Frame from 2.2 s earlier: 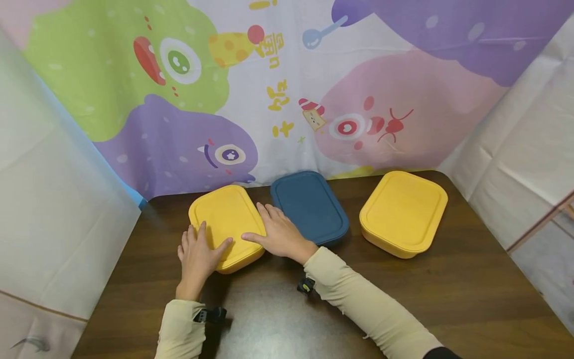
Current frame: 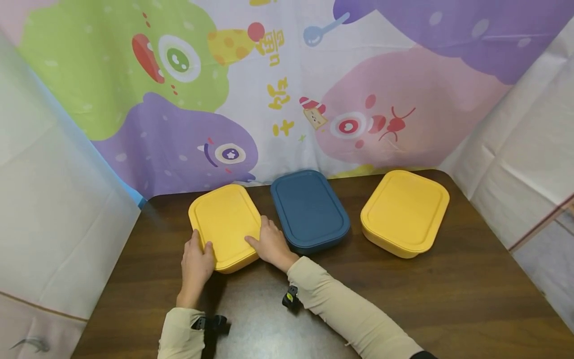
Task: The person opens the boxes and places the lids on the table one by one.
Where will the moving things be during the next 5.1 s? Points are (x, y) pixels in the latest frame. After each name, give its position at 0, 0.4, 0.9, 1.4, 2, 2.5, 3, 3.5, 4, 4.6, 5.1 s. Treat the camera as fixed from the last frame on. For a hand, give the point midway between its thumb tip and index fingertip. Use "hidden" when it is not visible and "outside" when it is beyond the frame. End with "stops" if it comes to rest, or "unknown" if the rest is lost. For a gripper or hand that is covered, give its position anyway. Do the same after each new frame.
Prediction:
yellow box base: (230, 235) (229, 236) (229, 237) (225, 237) (218, 239) (215, 240) stops
yellow lid: (227, 225) (227, 226) (227, 227) (223, 227) (216, 230) (214, 233) stops
left hand: (204, 233) (204, 233) (203, 233) (197, 231) (189, 231) (187, 232) (187, 232) (187, 231) (189, 234) (208, 236) (219, 243)
right hand: (254, 223) (255, 225) (256, 226) (251, 231) (236, 245) (233, 250) (232, 250) (232, 250) (233, 248) stops

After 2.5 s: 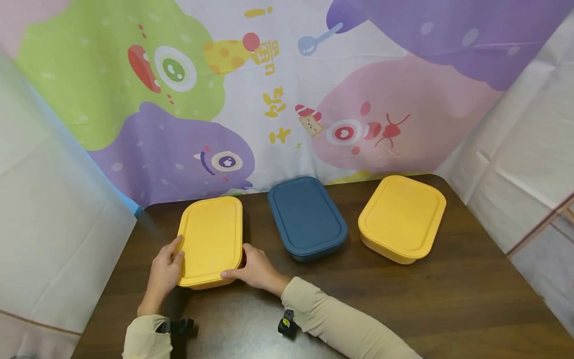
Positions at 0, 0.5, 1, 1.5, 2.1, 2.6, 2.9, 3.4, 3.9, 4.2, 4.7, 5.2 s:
left hand: (184, 240) (184, 240) (183, 239) (186, 242) (205, 244) (216, 251) (220, 257) (223, 267) stops

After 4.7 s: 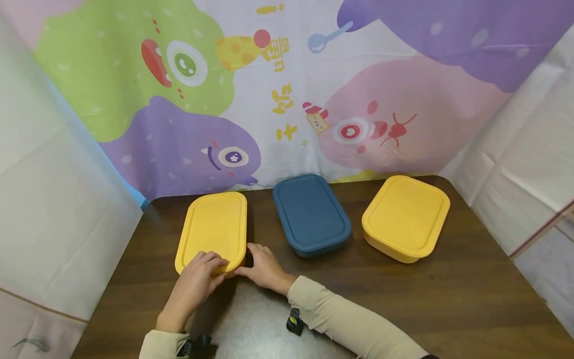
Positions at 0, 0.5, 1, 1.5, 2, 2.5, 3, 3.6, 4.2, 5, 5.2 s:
yellow lid: (213, 233) (212, 233) (212, 231) (212, 228) (211, 226) (208, 225) (207, 223) (204, 219) (189, 210) (168, 214) (163, 214)
left hand: (228, 266) (226, 264) (227, 259) (226, 252) (225, 250) (221, 246) (217, 243) (203, 237) (181, 230) (147, 227) (141, 228)

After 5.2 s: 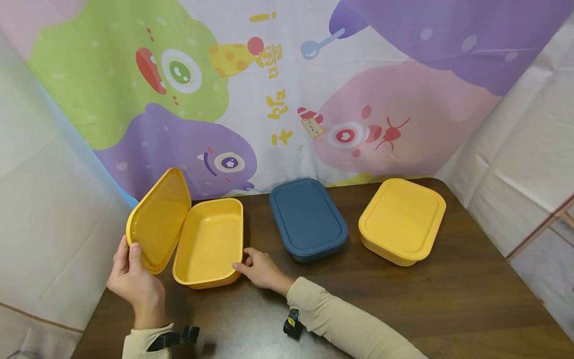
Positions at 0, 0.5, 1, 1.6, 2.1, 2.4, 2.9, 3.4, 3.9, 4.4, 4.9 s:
yellow lid: (159, 220) (150, 223) (145, 229) (145, 236) (149, 239) (150, 239) (152, 239) (151, 241) (152, 242) (151, 245) (151, 249)
left hand: (136, 235) (123, 236) (116, 241) (117, 249) (122, 254) (126, 256) (128, 260) (129, 264) (132, 267) (129, 273) (129, 280)

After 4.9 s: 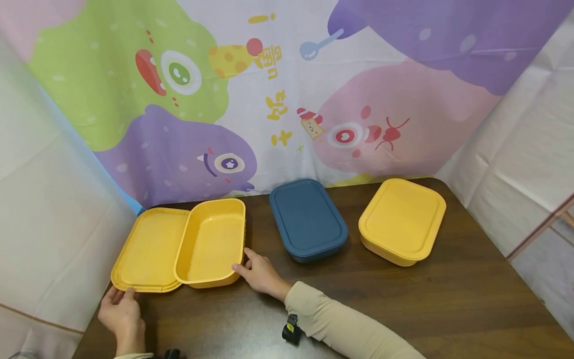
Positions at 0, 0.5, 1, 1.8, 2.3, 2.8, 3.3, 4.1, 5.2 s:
left hand: (130, 281) (130, 283) (133, 287) (135, 291) (134, 294) (130, 288) (138, 273) (169, 245) (213, 226)
right hand: (239, 252) (240, 252) (238, 254) (234, 256) (234, 258) (236, 258) (239, 255) (242, 245) (266, 223)

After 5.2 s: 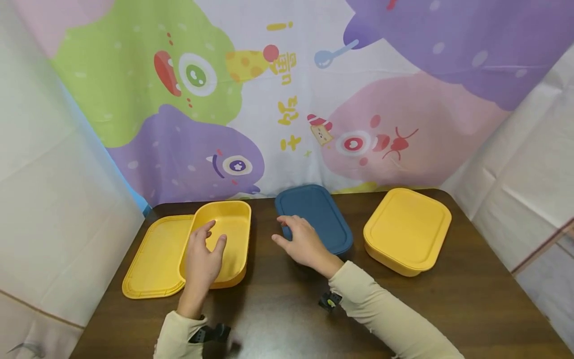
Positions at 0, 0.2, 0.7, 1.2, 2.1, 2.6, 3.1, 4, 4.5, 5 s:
dark blue lidded box: (314, 224) (314, 224) (314, 224) (314, 224) (314, 224) (313, 224) (313, 225) (318, 227) (322, 230) (329, 232)
yellow lidded box: (407, 229) (407, 229) (407, 229) (407, 229) (407, 229) (407, 229) (407, 229) (411, 230) (414, 231) (420, 232)
left hand: (221, 227) (230, 225) (255, 225) (274, 226) (284, 233) (288, 237) (291, 241) (292, 241) (293, 242) (299, 245)
right hand: (273, 226) (278, 223) (293, 219) (304, 217) (324, 217) (329, 219) (334, 223) (338, 232) (343, 237) (351, 241)

